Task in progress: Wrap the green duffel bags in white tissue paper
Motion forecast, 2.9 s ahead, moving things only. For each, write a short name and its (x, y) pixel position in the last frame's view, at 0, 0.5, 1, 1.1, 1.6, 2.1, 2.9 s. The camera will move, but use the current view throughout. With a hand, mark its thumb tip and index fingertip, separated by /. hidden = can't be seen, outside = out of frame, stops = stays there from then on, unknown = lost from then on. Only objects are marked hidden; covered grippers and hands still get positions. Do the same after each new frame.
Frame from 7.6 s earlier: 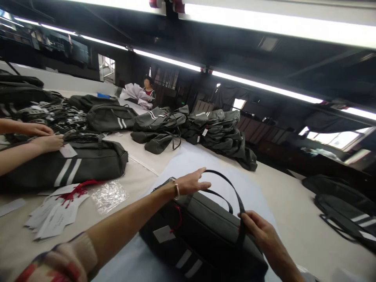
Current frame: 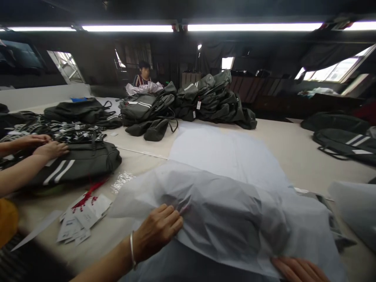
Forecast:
white tissue paper sheet: (220, 215) (218, 216) (207, 211) (211, 221) (194, 201) (203, 207) (195, 209)
left hand: (180, 224)/(180, 226) (161, 223)/(163, 225) (184, 239)/(186, 236) (225, 236)/(235, 226) unknown

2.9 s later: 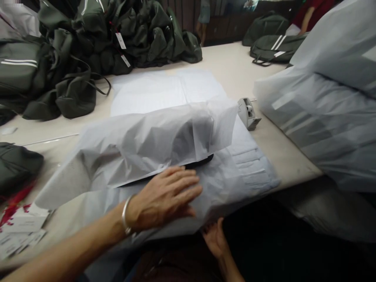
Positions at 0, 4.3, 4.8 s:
white tissue paper sheet: (156, 157) (141, 137) (134, 130)
right hand: (221, 217)/(210, 214) (189, 107)/(196, 115) (191, 103)/(193, 113)

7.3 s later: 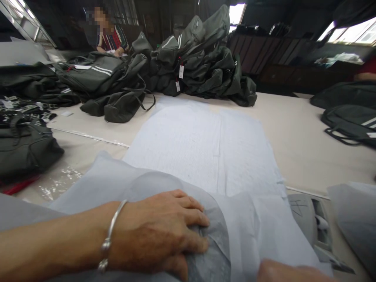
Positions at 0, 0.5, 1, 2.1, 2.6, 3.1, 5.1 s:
white tissue paper sheet: (162, 227) (159, 237) (149, 272) (155, 256) (153, 264) (134, 238) (135, 270)
left hand: (194, 279)/(199, 254) outside (179, 275)/(198, 272) outside (187, 264)/outside unknown

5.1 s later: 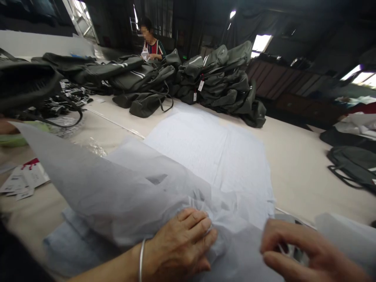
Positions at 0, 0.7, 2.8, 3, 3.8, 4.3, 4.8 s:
white tissue paper sheet: (150, 211) (150, 209) (90, 157) (88, 167) (100, 171) (101, 182) (102, 186)
left hand: (214, 268)/(218, 236) (210, 242)/(213, 235) (55, 156)/(79, 165) (72, 155)/(82, 160) (66, 153)/(84, 155) (91, 145)/(87, 153) (102, 196)/(120, 174)

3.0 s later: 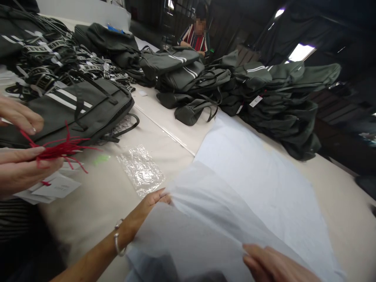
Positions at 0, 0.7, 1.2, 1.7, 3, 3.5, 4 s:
white tissue paper sheet: (209, 239) (220, 246) (230, 271) outside (184, 208) (193, 193) (221, 266)
left hand: (175, 205)/(177, 207) (156, 191)/(162, 187) (185, 185)/(176, 192) outside/(271, 276) (237, 211)/(234, 208) (241, 224)/(233, 218) (239, 219)/(229, 205)

